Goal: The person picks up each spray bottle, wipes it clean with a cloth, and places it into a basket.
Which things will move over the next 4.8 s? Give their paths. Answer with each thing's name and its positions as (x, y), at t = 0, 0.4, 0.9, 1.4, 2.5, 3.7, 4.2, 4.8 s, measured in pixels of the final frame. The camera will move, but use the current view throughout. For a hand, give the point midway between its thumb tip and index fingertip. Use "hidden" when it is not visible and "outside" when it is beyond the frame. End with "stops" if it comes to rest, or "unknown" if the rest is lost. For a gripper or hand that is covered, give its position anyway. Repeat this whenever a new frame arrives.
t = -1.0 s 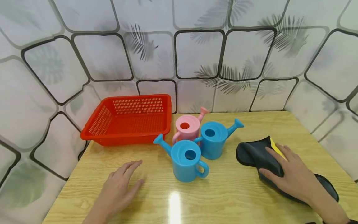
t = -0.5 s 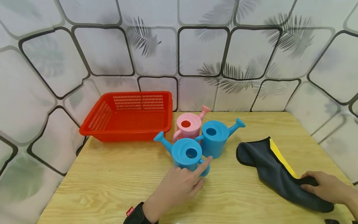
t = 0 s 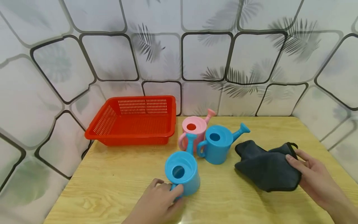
blue plastic watering can: (183, 172) (164, 166) (163, 168) (177, 164) (186, 166) (184, 160) (184, 161) (184, 167)
black and yellow cloth: (268, 168) (236, 160) (241, 155) (237, 157) (229, 170) (224, 172) (224, 172) (230, 171)
blue plastic watering can: (218, 144) (216, 143) (225, 133) (236, 132) stops
left hand: (181, 197) (152, 174) (148, 166) (158, 158) (172, 160) (164, 157) (163, 158) (165, 162)
right hand: (283, 152) (225, 157) (226, 138) (247, 133) (189, 161) (182, 190) (181, 192) (186, 176)

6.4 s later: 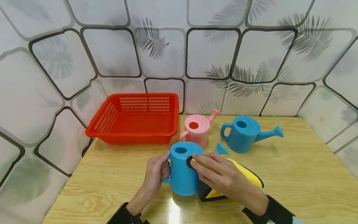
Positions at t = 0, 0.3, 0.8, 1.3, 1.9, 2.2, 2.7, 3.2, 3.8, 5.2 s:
blue plastic watering can: (185, 169) (184, 168) (184, 169) (184, 164) (182, 161) (182, 161) (182, 161) (183, 166) (185, 168) (181, 163)
black and yellow cloth: (238, 174) (237, 174) (238, 175) (235, 177) (230, 180) (230, 180) (229, 179) (215, 189) (217, 185) (212, 190)
left hand: (165, 162) (164, 162) (165, 162) (164, 159) (159, 156) (159, 155) (161, 156) (163, 159) (165, 159) (159, 156)
right hand: (194, 171) (194, 170) (194, 172) (188, 181) (185, 197) (186, 197) (190, 191) (197, 178) (204, 163) (199, 176)

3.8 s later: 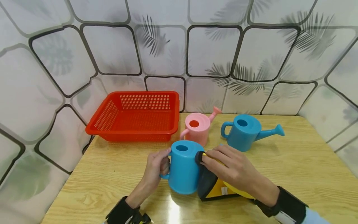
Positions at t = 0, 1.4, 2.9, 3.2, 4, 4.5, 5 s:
blue plastic watering can: (185, 167) (181, 161) (178, 158) (179, 160) (183, 165) (181, 160) (181, 160)
black and yellow cloth: (217, 184) (212, 189) (212, 189) (212, 189) (213, 185) (220, 177) (226, 168)
left hand: (165, 158) (159, 155) (154, 152) (156, 153) (163, 158) (158, 156) (158, 156)
right hand: (204, 162) (198, 174) (200, 180) (200, 179) (204, 168) (217, 148) unknown

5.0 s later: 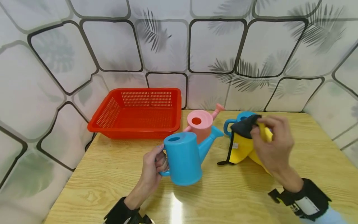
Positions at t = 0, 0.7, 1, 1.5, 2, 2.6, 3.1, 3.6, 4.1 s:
blue plastic watering can: (183, 158) (186, 159) (188, 160) (186, 159) (188, 158) (190, 163) (188, 148) (182, 140) (183, 140)
black and yellow cloth: (229, 167) (237, 155) (249, 163) (249, 165) (250, 168) (232, 160) (236, 156) (221, 154) (219, 157)
left hand: (160, 155) (163, 157) (165, 157) (163, 156) (164, 154) (167, 158) (168, 154) (169, 144) (169, 144)

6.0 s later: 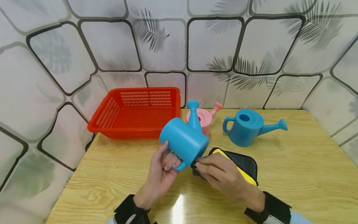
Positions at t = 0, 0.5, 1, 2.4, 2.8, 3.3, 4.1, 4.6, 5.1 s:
black and yellow cloth: (236, 165) (235, 163) (225, 162) (238, 165) (235, 166) (235, 166) (238, 165) (243, 161) (243, 162)
right hand: (196, 170) (207, 159) (216, 152) (200, 168) (194, 177) (194, 178) (199, 173) (210, 160) (213, 156)

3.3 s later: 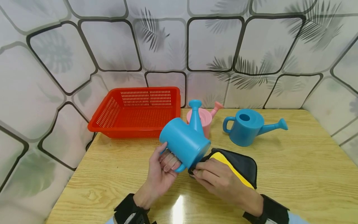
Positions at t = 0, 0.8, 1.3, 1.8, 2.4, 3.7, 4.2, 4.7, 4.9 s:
blue plastic watering can: (185, 142) (185, 142) (184, 143) (184, 144) (184, 144) (189, 155) (195, 158) (194, 165) (198, 165)
black and yellow cloth: (235, 166) (238, 165) (243, 161) (243, 162) (240, 161) hidden (237, 151) (286, 125) (256, 147)
left hand: (163, 152) (163, 152) (162, 153) (162, 155) (162, 153) (172, 164) (181, 172) (174, 177) (179, 177)
right hand: (194, 177) (199, 173) (210, 160) (212, 156) (205, 165) unknown

